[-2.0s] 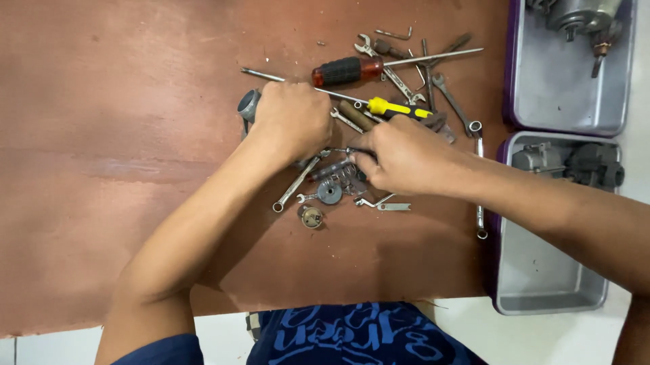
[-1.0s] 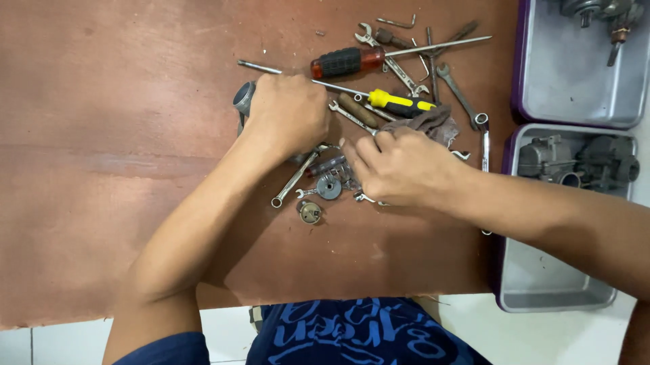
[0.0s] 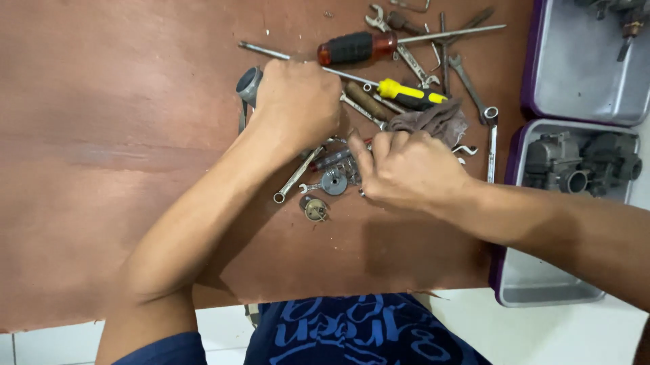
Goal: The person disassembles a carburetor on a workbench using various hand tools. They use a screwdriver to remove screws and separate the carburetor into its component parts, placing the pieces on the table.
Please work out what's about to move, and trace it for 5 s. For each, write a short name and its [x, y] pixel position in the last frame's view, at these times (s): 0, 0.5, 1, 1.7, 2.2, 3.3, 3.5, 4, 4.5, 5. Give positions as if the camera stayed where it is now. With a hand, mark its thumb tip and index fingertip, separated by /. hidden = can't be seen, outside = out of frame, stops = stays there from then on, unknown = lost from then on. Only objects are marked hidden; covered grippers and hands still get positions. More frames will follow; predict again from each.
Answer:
grey metal carburetor: [272, 105] [274, 107] [275, 112] [287, 110] [286, 109] [297, 112] [297, 114] [306, 120] stops
grey-brown rag: [435, 122] [435, 122] [435, 122] [459, 122] [542, 135] [568, 113] stops
left hand: [333, 110]/[310, 105] [333, 110]/[310, 110] [328, 109]/[312, 111] [340, 100]/[317, 111] [341, 99]/[331, 108] [350, 90]/[316, 113] [353, 90]/[320, 111] [337, 72]/[311, 103] [329, 74]/[302, 109] [328, 78]/[308, 108]
right hand: [378, 146]/[365, 122] [380, 147]/[373, 121] [387, 135]/[386, 119] [456, 136]/[458, 115] [545, 145]/[542, 133] [447, 116]/[442, 90] [452, 118]/[447, 92] [457, 133]/[456, 102] [460, 127]/[456, 107] [425, 152]/[431, 133]

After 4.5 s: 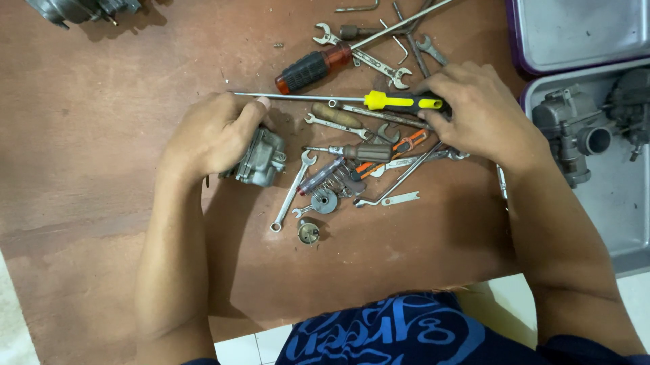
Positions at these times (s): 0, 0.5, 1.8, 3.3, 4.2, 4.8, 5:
small clear and red screwdriver: [322, 174] [322, 174] [327, 154] [363, 120] [376, 136] [369, 133] [366, 130]
left hand: [260, 105]/[252, 140] [258, 110]/[257, 138] [257, 111]/[257, 143] [296, 123]/[273, 132] stops
right hand: [432, 113]/[422, 93] [387, 154]/[387, 133] [326, 158]/[306, 157] [383, 113]/[352, 138] [405, 135]/[381, 155] [374, 126]/[364, 137] [372, 117]/[358, 127]

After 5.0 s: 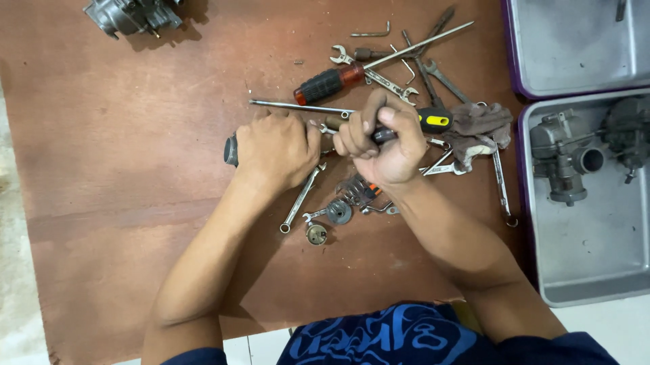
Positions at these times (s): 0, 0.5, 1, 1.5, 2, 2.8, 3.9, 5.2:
small clear and red screwdriver: [378, 136] [380, 133] [382, 136] [345, 157] [322, 164] [319, 156] [344, 157] hidden
small grey-brown handled screwdriver: hidden hidden hidden [339, 149] [339, 149] [339, 149] [339, 149] [362, 157]
left hand: [314, 127]/[290, 141] [312, 128]/[290, 139] [305, 125]/[291, 143] stops
right hand: [388, 119]/[373, 129] [384, 104]/[377, 138] [389, 116]/[386, 145] [371, 154]/[353, 154] [345, 156]/[351, 176] [365, 175]/[366, 170] [369, 157]/[361, 135] [379, 168]/[376, 148]

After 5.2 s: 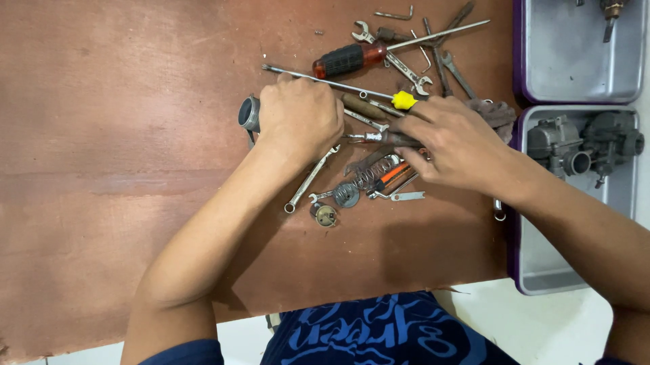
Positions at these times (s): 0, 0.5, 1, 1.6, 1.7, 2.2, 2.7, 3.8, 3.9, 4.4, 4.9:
grey metal carburetor: [276, 125] [275, 125] [271, 124] [272, 121] [272, 119] [276, 120] [275, 116] [272, 117] [262, 113] [249, 109] [247, 110]
large red and black screwdriver: [374, 53] [374, 53] [374, 53] [374, 53] [374, 53] [374, 53] [368, 46] [501, 34] [537, 30] [523, 37] [496, 33]
small grey-brown handled screwdriver: [386, 138] [384, 139] [376, 132] [360, 140] [362, 138] [370, 130] [383, 155] stops
left hand: [330, 103]/[311, 113] [329, 104]/[310, 113] [327, 104]/[307, 115] [324, 101]/[305, 112] [326, 101]/[306, 115] [325, 103]/[305, 111] [328, 95]/[305, 107] [308, 86]/[283, 109] [291, 86]/[268, 94] [277, 76]/[254, 83] [279, 78]/[253, 84]
right hand: [402, 150]/[402, 130] [403, 156]/[400, 131] [375, 145]/[364, 144] [376, 140]/[368, 131] [377, 141]/[368, 131] [374, 143]/[373, 125] [365, 73]/[345, 36] [485, 49]/outside [516, 45]/outside [574, 34]/outside [575, 21]/outside

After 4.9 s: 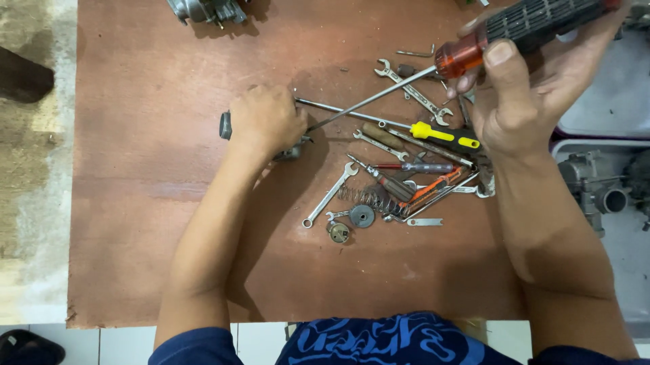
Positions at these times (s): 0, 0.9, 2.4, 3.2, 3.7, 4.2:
grey metal carburetor: [268, 135] [264, 133] [262, 118] stops
left hand: [294, 108]/[275, 114] [292, 108]/[274, 114] [292, 91]/[274, 104] [290, 88]/[276, 96] [286, 90]/[269, 95] [286, 90]/[272, 100]
right hand: [508, 41]/outside [593, 15]/outside [621, 21]/[545, 17] [626, 3]/outside [631, 18]/outside [624, 0]/outside

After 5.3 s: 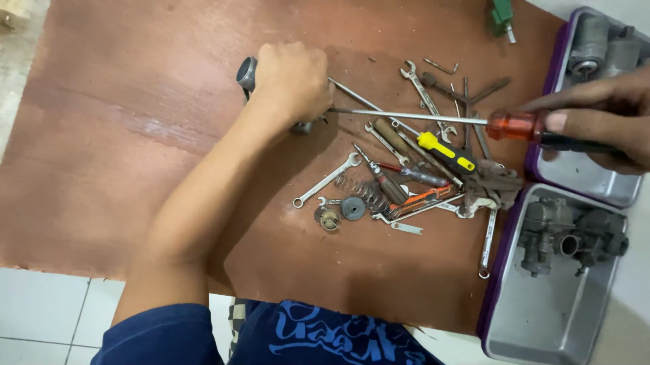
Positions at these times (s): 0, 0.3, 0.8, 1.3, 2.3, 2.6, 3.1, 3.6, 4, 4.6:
grey metal carburetor: [281, 96] [282, 97] [282, 95] [278, 91] [281, 88] [282, 83] [284, 88] [281, 90] [280, 94] [283, 97]
large red and black screwdriver: [508, 125] [516, 110] [503, 120] [484, 169] [477, 203] [467, 196] [509, 173] [468, 145] [469, 130] [470, 124]
left hand: [321, 85]/[301, 87] [318, 87]/[304, 90] [321, 87]/[303, 87] [313, 92]/[301, 92] [309, 96]/[311, 90] [322, 101]/[309, 84] [319, 90]/[306, 88] [323, 93]/[304, 88] [319, 96]/[301, 93] [332, 84]/[297, 99]
right hand: [559, 123]/[524, 109] [563, 101]/[532, 104] [532, 141]/[517, 100] [511, 198]/[502, 156] [500, 241]/[495, 188] [490, 220]/[489, 174] [523, 200]/[533, 160] [473, 166]/[486, 136] [477, 147]/[487, 122] [480, 142]/[489, 120]

